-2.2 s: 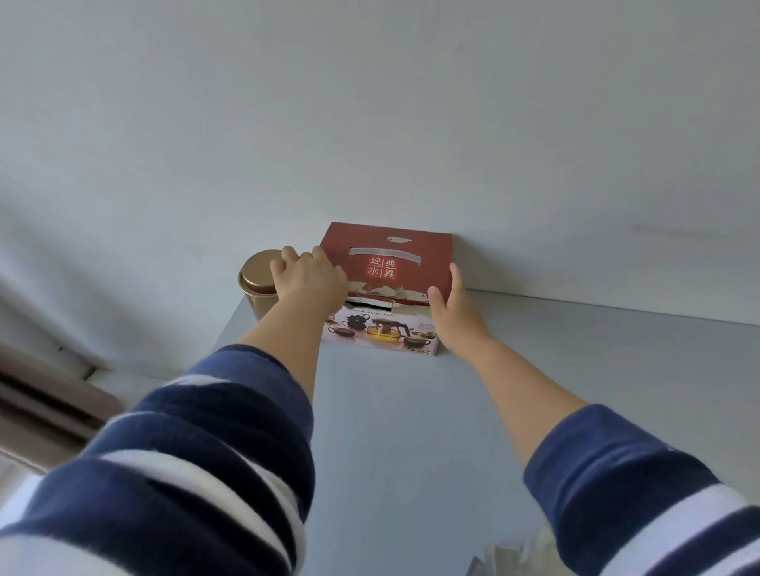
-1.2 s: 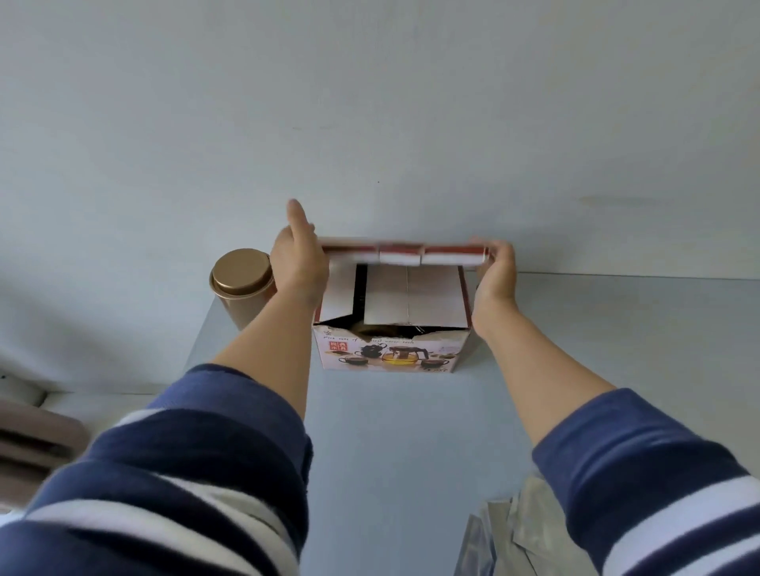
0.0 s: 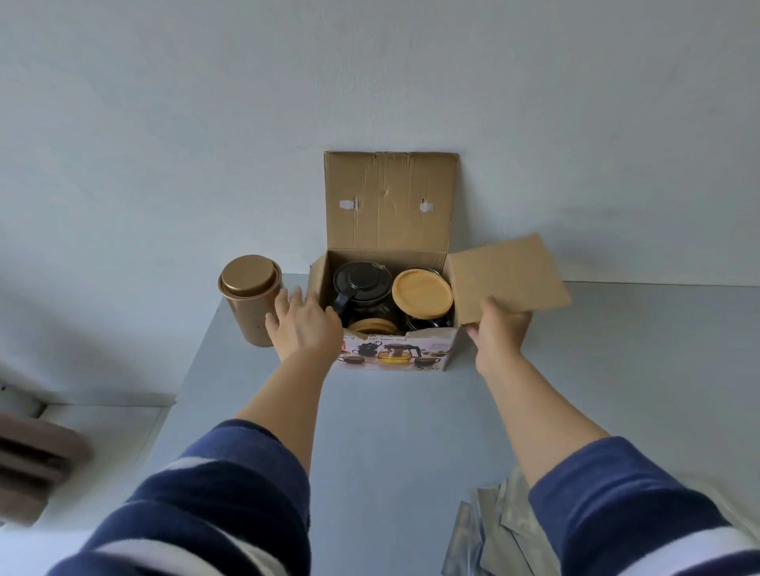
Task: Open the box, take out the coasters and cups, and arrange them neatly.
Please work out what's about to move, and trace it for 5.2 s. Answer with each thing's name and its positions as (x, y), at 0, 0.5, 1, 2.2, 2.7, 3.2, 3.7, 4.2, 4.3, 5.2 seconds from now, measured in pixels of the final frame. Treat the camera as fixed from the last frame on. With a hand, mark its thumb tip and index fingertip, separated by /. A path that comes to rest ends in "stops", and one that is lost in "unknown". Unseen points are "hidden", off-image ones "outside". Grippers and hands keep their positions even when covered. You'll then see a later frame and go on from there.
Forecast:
round wooden coaster: (422, 293) (422, 293) (419, 289) (430, 285) (467, 317) (652, 313) (670, 325) (677, 322) (677, 322) (657, 321)
round wooden coaster: (373, 327) (373, 327) hidden (382, 315) (397, 331) (561, 313) (604, 318) (595, 305) (585, 301) (580, 307)
left hand: (323, 304)/(314, 297) (362, 301)/(354, 288) (377, 324)/(356, 330) (408, 312)/(358, 310) (423, 352)/(376, 332) (594, 319)/(542, 310) (628, 316)/(587, 317) (615, 289)/(572, 290) (594, 292)/(553, 287) (611, 324)/(563, 290)
right hand: (484, 297)/(500, 294) (464, 290)/(461, 281) (401, 309)/(420, 281) (405, 309)/(428, 279) (444, 348)/(469, 304) (631, 337)/(652, 306) (652, 342)/(662, 318) (612, 304)/(604, 294) (608, 295)/(600, 288) (645, 342)/(654, 306)

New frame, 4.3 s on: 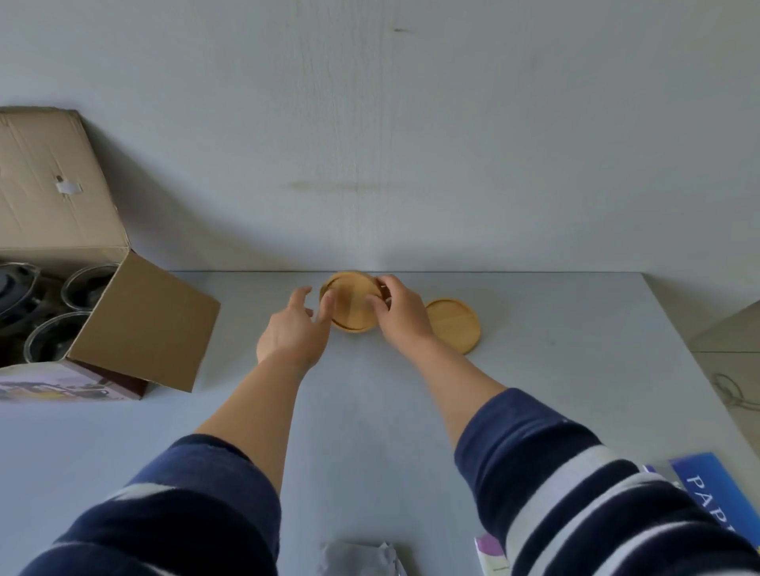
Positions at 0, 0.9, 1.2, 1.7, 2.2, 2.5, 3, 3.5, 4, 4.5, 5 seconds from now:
round wooden coaster: (451, 325) (441, 322) (446, 294) (466, 336) (468, 367) stops
round wooden coaster: (351, 300) (358, 305) (356, 303) (357, 341) (363, 379) (352, 374) stops
glass cup with black handle: (89, 289) (89, 289) (89, 289) (89, 289) (89, 289) (89, 289) (88, 286) (107, 285) (104, 282) (116, 202) (407, 270)
glass cup with black handle: (57, 337) (57, 337) (57, 337) (57, 337) (57, 337) (57, 337) (50, 335) (90, 336) (101, 334) (38, 275) (308, 287)
left hand: (333, 293)/(307, 284) (383, 327)/(338, 284) (378, 323)/(329, 279) (388, 358)/(321, 307) (386, 384)/(315, 329) (197, 314)/(167, 279) (51, 347)/(15, 353) (86, 355)/(74, 340) (94, 354)/(85, 334) (56, 294)/(15, 271) (323, 306)/(289, 265)
right hand: (368, 293)/(373, 282) (422, 350)/(451, 302) (426, 317)/(461, 282) (438, 357)/(501, 307) (429, 388)/(495, 331) (326, 333)/(355, 302) (46, 291)/(114, 262) (57, 307)/(140, 270) (56, 304)/(142, 268) (54, 203)/(163, 197) (378, 269)/(431, 259)

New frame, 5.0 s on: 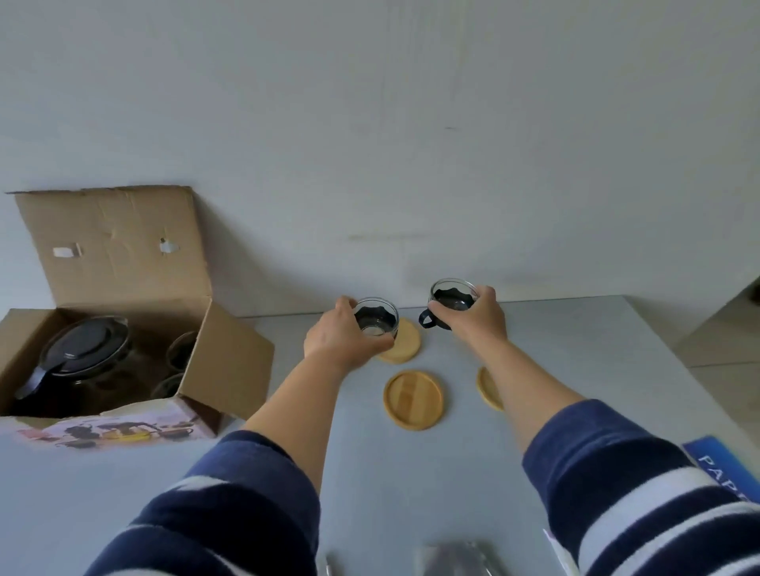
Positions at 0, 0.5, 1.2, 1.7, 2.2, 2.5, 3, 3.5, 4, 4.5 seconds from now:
glass cup with black handle: (451, 302) (480, 314) stops
glass cup with black handle: (374, 321) (399, 324) stops
glass cup with black handle: (183, 350) (183, 350) (183, 350) (183, 350) (181, 354) (166, 332) (272, 285) (481, 359) (509, 374) (508, 376)
glass cup with black handle: (170, 387) hidden hidden (180, 385) (184, 393) (169, 388) (191, 328) (391, 367) (415, 388) (412, 388)
left hand: (392, 334)/(354, 303) (413, 336)/(381, 301) (204, 314)/(212, 305) (155, 395)/(149, 392) (149, 412)/(151, 407) (166, 380)/(159, 384) (165, 295)/(175, 327) (370, 365)/(368, 357) (392, 386)/(388, 373) (348, 360)/(335, 345)
right hand: (430, 302)/(468, 292) (459, 315)/(493, 308) (317, 311)/(322, 290) (185, 344)/(184, 325) (185, 356)/(176, 328) (178, 350)/(156, 296) (267, 316)/(286, 253) (474, 386)/(479, 334) (509, 396)/(509, 338) (479, 364)/(471, 309)

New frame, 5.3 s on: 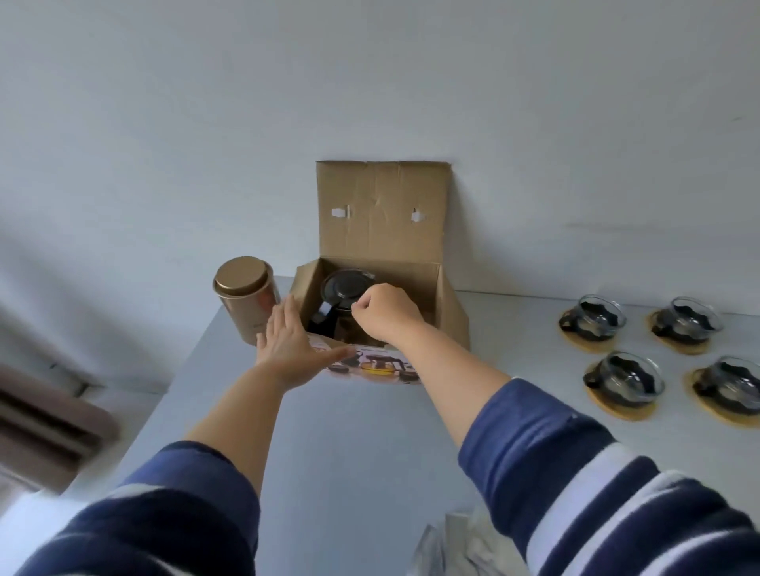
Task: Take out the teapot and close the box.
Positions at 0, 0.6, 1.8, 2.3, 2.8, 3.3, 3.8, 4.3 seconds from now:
red cardboard tea set box: (378, 309) (378, 309) (371, 308) (371, 310) (373, 309) (351, 323) (351, 325) (358, 322)
glass teapot with black lid: (344, 297) (349, 295) (522, 298) stops
left hand: (354, 345)/(293, 291) (347, 350)/(307, 303) (330, 323)/(294, 301) (329, 323)/(296, 303) (304, 322)/(271, 326) (275, 330)/(280, 302) (280, 341)/(283, 305) (282, 334)/(282, 299)
right hand: (356, 300)/(359, 318) (313, 301)/(381, 300) (514, 317)/(541, 292) (520, 313)/(532, 299) (466, 348)/(484, 369) (455, 338)/(448, 329) (409, 318)/(398, 302) (391, 260)/(422, 231)

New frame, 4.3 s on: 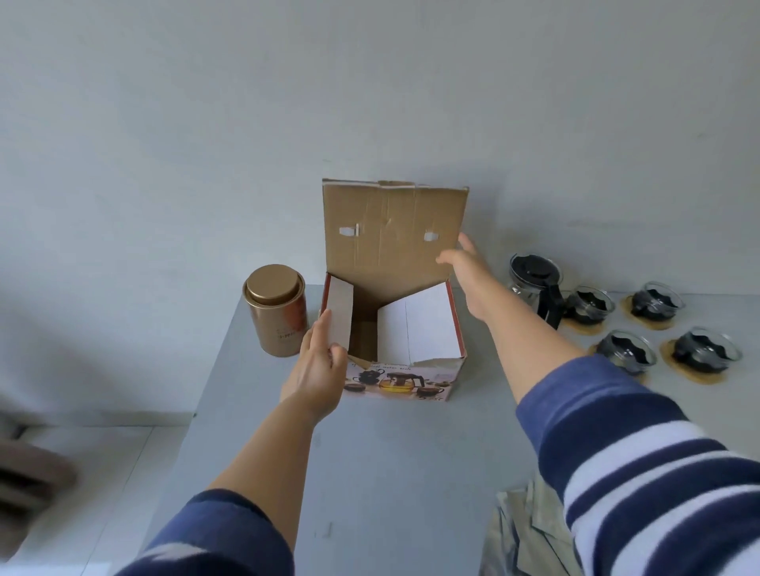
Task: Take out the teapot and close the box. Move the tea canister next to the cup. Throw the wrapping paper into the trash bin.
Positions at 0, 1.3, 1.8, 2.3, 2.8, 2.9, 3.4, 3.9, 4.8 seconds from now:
red cardboard tea set box: (392, 323) (395, 304) stops
gold tea canister: (277, 309) (277, 309) (278, 305) (283, 326) (523, 317) (589, 319) outside (751, 312) outside
left hand: (334, 339)/(326, 305) (314, 374)/(298, 358) (298, 441)/(287, 403) (295, 441)/(284, 404) (490, 429)/(475, 393) (532, 426)/(515, 391) (637, 434)/(563, 383) (636, 431)/(559, 382) (625, 477)/(566, 429)
right hand: (435, 260)/(454, 232) (363, 315)/(349, 289) (263, 337)/(318, 293) (256, 359)/(305, 314) (487, 347)/(537, 305) (554, 345)/(605, 308) (755, 303)/outside (721, 323)/outside (749, 449)/(730, 419)

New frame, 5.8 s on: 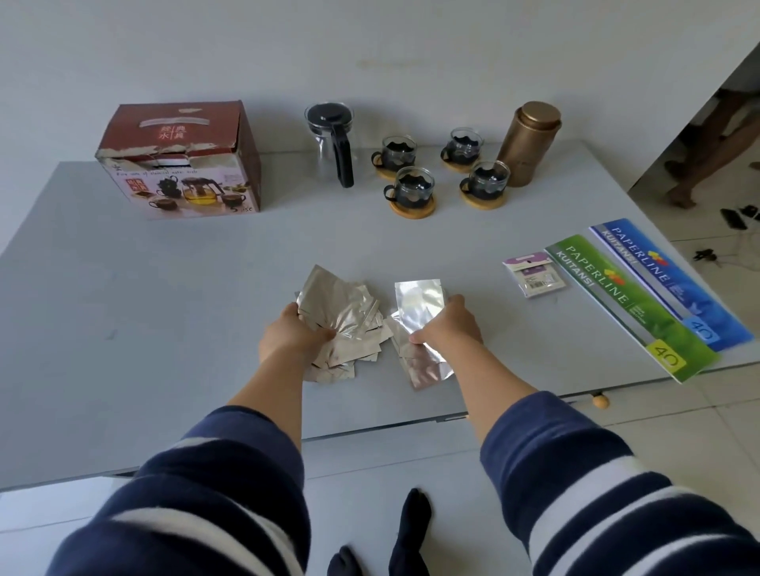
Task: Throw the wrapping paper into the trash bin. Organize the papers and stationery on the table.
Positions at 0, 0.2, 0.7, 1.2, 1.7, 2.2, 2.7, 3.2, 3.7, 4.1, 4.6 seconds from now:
large pile of silver foil wrappers: (340, 323) (338, 324) (367, 312) (568, 360) (702, 513) (629, 536) (629, 536) (629, 536) hidden hidden hidden
small pile of silver foil wrappers: (422, 331) (420, 338) (468, 288) (635, 363) outside (631, 554) (631, 554) (631, 554) hidden hidden hidden
small purple and white stationery packet: (534, 274) (534, 274) (534, 274) (534, 274) (534, 274) (534, 274) (534, 274) (534, 274) (534, 273) (554, 243) (563, 229)
green Paperline receipt book: (629, 306) (629, 306) (629, 306) (629, 306) (629, 306) (629, 306) (629, 306) (629, 306) (605, 301) (588, 287) (574, 279)
left hand: (333, 329)/(307, 315) (325, 327)/(312, 320) (364, 321)/(354, 316) (621, 384)/(600, 365) outside (688, 564)/(672, 507) outside (588, 275)/(581, 256) (559, 270)/(500, 256) (539, 222)/(523, 241) (545, 220)/(532, 227)
right hand: (416, 338)/(448, 313) (413, 346)/(433, 337) (456, 290)/(481, 288) (660, 377)/(669, 375) outside (726, 571)/outside outside (661, 295)/(658, 281) (590, 299)/(628, 264) (579, 271)/(593, 251) (632, 268)/(645, 255)

